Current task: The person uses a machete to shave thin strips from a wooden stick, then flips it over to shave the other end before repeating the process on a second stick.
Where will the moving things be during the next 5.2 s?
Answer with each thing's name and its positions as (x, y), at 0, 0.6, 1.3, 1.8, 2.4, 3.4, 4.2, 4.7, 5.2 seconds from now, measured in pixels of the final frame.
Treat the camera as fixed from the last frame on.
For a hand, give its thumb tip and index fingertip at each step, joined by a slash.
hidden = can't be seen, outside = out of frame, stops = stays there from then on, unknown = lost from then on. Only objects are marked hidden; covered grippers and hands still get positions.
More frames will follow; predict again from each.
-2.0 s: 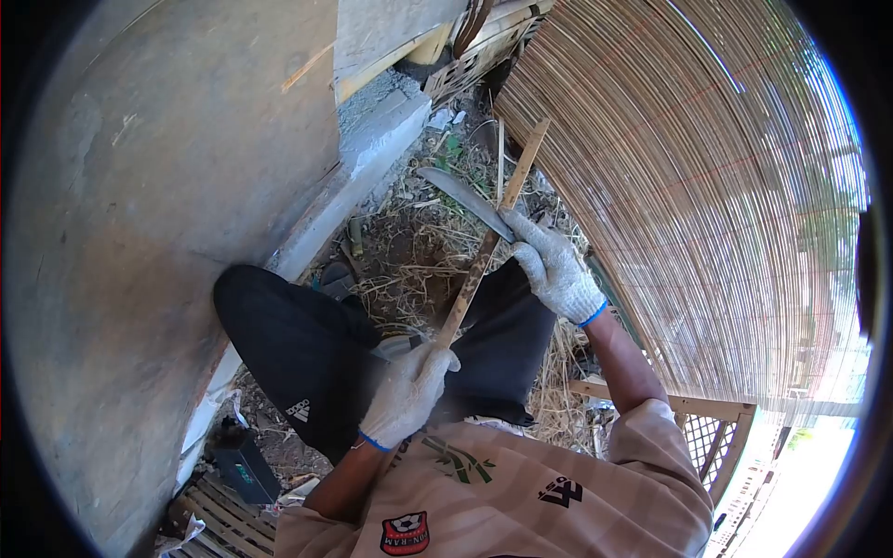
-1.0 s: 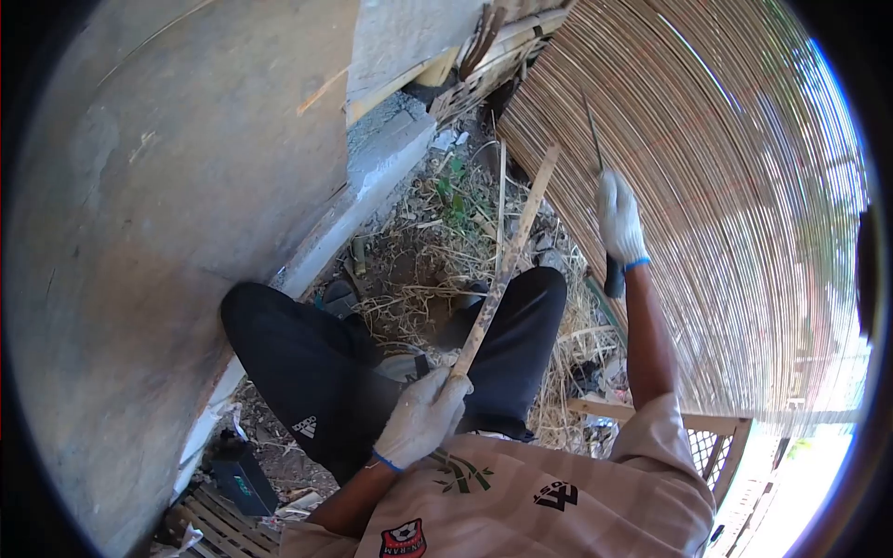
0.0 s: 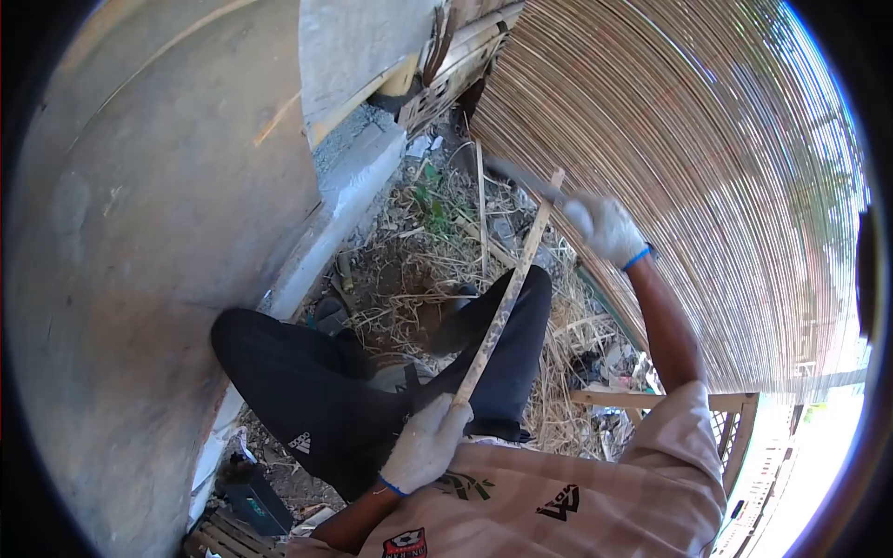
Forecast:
machete: (532, 183) (523, 200) (539, 156) (432, 365) (456, 309) (463, 249) (483, 232) (513, 175) (517, 191)
flat bamboo stick: (509, 296) (507, 297) (500, 302) (477, 289) (491, 282) (483, 284) (488, 299) (487, 316) (493, 310)
left hand: (463, 407)/(464, 422) (463, 408)/(466, 417) (460, 410)/(465, 415) (430, 390)/(449, 395) (463, 347)/(481, 354) (460, 349)/(471, 351) (462, 372)/(480, 369) (452, 397)/(471, 388) (450, 408)/(464, 400)
right hand: (565, 206)/(567, 201) (556, 209)/(554, 201) (563, 182)/(567, 187) (464, 384)/(479, 354) (492, 339)/(488, 325) (489, 282)/(500, 268) (511, 264)/(512, 247) (531, 208)/(528, 206) (536, 219)/(531, 214)

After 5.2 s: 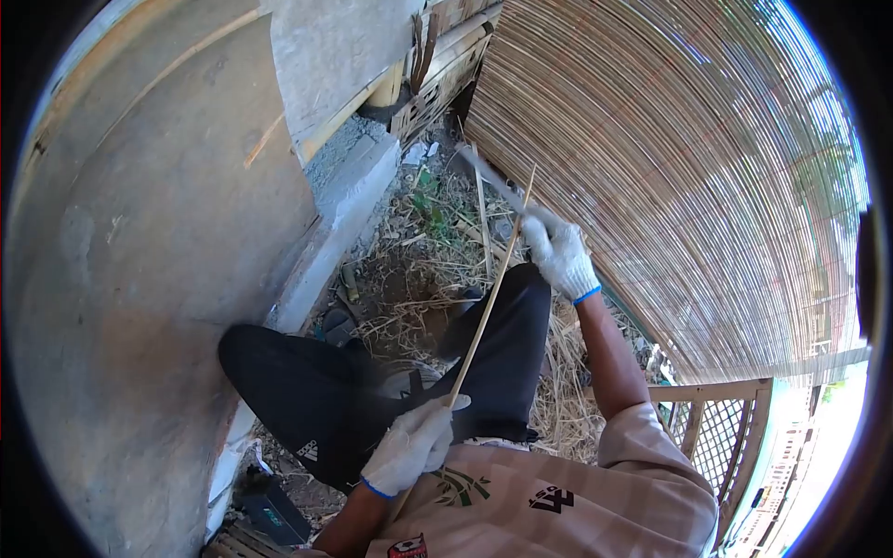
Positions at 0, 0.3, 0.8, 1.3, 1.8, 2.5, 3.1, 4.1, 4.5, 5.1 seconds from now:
machete: (504, 190) (510, 185) (514, 177) (505, 175) (511, 175) (576, 161) (520, 185) (543, 176) (506, 225) (530, 210)
flat bamboo stick: (487, 311) (490, 308) (494, 303) (485, 309) (486, 312) (506, 312) (493, 314) (479, 306) (478, 311) (483, 324)
left hand: (447, 410)/(463, 402) (446, 414)/(461, 408) (449, 419)/(463, 410) (445, 417)/(451, 403) (439, 423)/(437, 409) (442, 433)/(439, 415) (436, 431)/(450, 425) (424, 422)/(441, 419) (430, 398)/(459, 407) (451, 379)/(469, 397)
right hand: (524, 216)/(521, 213) (530, 207)/(529, 209) (544, 199)/(538, 201) (530, 203)/(530, 199) (534, 209)/(531, 205) (579, 184)/(559, 193) (542, 220)/(536, 218) (544, 211)/(535, 201) (501, 257)/(500, 258) (518, 250)/(515, 251)

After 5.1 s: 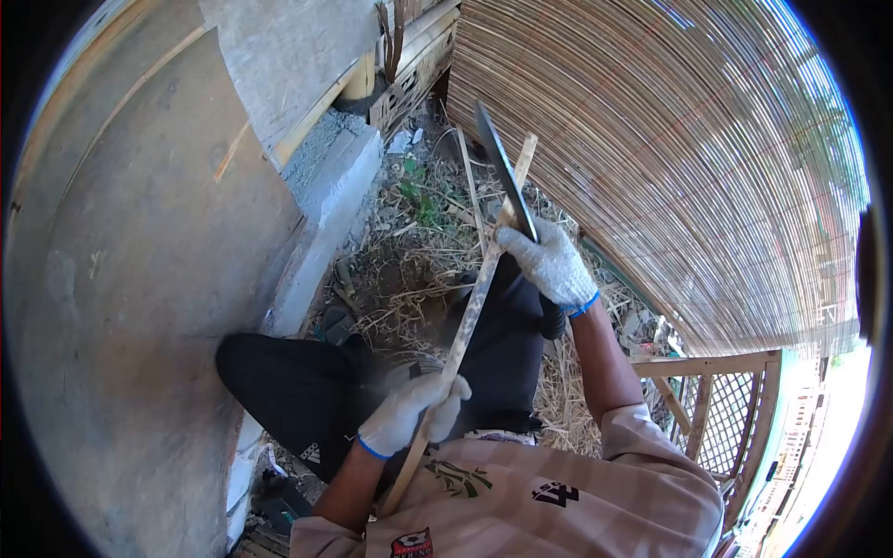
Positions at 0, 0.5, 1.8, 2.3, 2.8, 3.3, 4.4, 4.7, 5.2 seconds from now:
machete: (512, 191) (431, 304) (434, 249) (510, 145) (426, 308) (477, 173) (426, 262) (480, 171) (430, 257)
flat bamboo stick: (470, 315) (455, 276) (474, 278) (498, 289) (472, 269) (488, 281) (441, 284) (468, 279) (442, 286)
left hand: (441, 375)/(462, 392) (446, 342)/(457, 360) (465, 343)/(471, 355) (476, 381)/(476, 395) (460, 349)/(469, 351) (466, 381)/(471, 380) (426, 359)/(439, 354) (439, 389)/(445, 381) (425, 374)/(430, 365)
right hand: (502, 234)/(500, 236) (459, 324)/(466, 309) (454, 275)/(465, 269) (521, 171)/(518, 188) (451, 329)/(458, 292) (502, 208)/(496, 202) (465, 291)/(450, 243) (514, 213)/(510, 172) (469, 283)/(456, 241)

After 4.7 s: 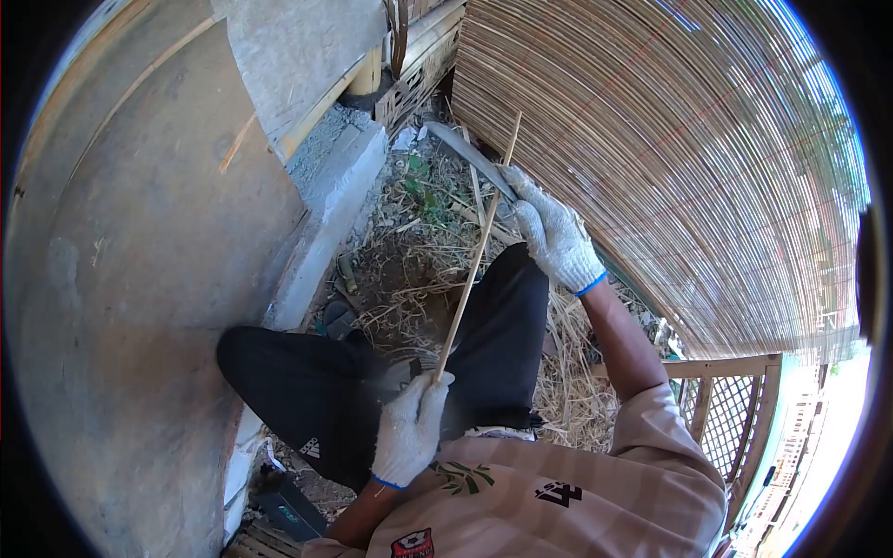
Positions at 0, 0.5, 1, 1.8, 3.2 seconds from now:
machete: (486, 167) (433, 251) (455, 225) (501, 153) (541, 183)
flat bamboo stick: (472, 275) (445, 281) (459, 279) (476, 295) (483, 304)
left hand: (440, 384)/(446, 376) (427, 369)/(432, 360) (431, 385)/(437, 378) (437, 412)/(439, 402) (469, 350)/(475, 352)
right hand: (518, 209)/(515, 168) (473, 278)/(460, 236) (491, 257)/(477, 211) (533, 198)/(529, 163) (524, 225)/(515, 243)

